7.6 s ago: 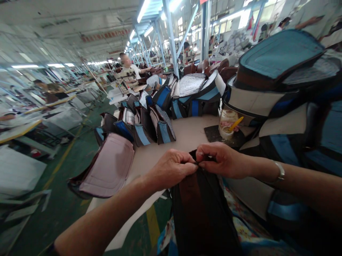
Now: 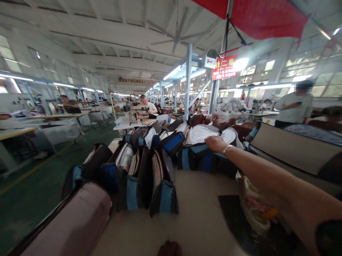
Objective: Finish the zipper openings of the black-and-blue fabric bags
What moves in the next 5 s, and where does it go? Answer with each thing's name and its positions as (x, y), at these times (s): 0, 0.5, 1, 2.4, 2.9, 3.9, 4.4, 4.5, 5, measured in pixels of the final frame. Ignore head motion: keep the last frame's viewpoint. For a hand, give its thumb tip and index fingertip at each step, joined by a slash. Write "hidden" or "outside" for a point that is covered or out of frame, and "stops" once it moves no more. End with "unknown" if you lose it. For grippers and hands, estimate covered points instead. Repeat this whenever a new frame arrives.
black fabric bag with light blue stripe: (200, 147) (210, 195) hidden hidden hidden hidden hidden hidden hidden

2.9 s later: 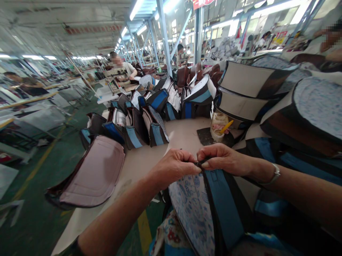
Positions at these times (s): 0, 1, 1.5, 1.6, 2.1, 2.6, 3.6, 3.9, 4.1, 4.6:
black fabric bag with light blue stripe: (211, 206) (212, 207) (216, 212) (215, 212) (210, 213) (209, 215) (173, 248) (172, 241) (171, 237) (173, 230)
left hand: (200, 171)/(196, 172) (202, 157)/(201, 173) (212, 171)/(198, 179) (207, 165)/(197, 177) (194, 173)/(189, 176) (196, 167)/(191, 179) (178, 194)/(171, 193) (174, 194)/(171, 194) (172, 191)/(172, 191) (172, 188)/(171, 189)
right hand: (204, 169)/(204, 169) (210, 167)/(207, 170) (213, 168)/(212, 171) (212, 174)/(213, 175) (209, 171)/(214, 175) (208, 173)/(214, 176) (179, 203)/(178, 182) (178, 197)/(177, 180) (177, 192)/(176, 180) (177, 186)/(175, 179)

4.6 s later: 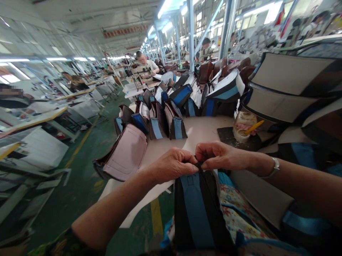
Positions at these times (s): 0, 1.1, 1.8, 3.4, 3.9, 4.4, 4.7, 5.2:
black fabric bag with light blue stripe: (198, 206) (197, 205) (200, 210) hidden hidden (214, 198) (224, 198) (226, 194)
left hand: (197, 172)/(195, 173) (192, 168)/(192, 175) (201, 171)/(194, 180) unknown

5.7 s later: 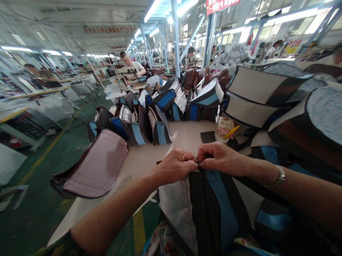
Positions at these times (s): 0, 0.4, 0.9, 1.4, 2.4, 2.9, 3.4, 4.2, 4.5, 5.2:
black fabric bag with light blue stripe: (203, 206) (202, 210) (211, 213) (203, 208) (180, 231) (184, 221) (186, 224) (185, 222) (185, 219) (183, 219)
left hand: (196, 168)/(194, 175) (203, 163)/(198, 176) (211, 174)/(198, 182) (194, 180)/(188, 174) (187, 192)/(186, 191) (193, 183)/(186, 184) (196, 187)/(186, 189) (195, 192)/(184, 191) (187, 185)/(183, 190) (184, 180)/(184, 187)
right hand: (201, 166)/(202, 166) (209, 172)/(205, 175) (215, 172)/(218, 174) (193, 176)/(198, 176) (197, 183)/(198, 189) (197, 174)/(196, 176) (199, 176)/(195, 177) (197, 181)/(194, 181) (196, 174)/(192, 173) (194, 179)/(202, 184)

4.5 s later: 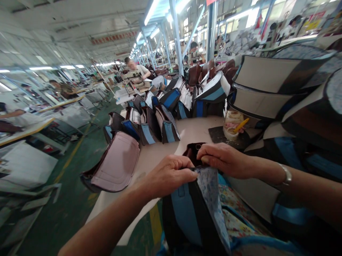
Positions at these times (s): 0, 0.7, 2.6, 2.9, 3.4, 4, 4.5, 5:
black fabric bag with light blue stripe: (195, 205) (194, 205) hidden (205, 181) (193, 205) stops
right hand: (204, 166)/(200, 166) (202, 170)/(210, 175) unknown

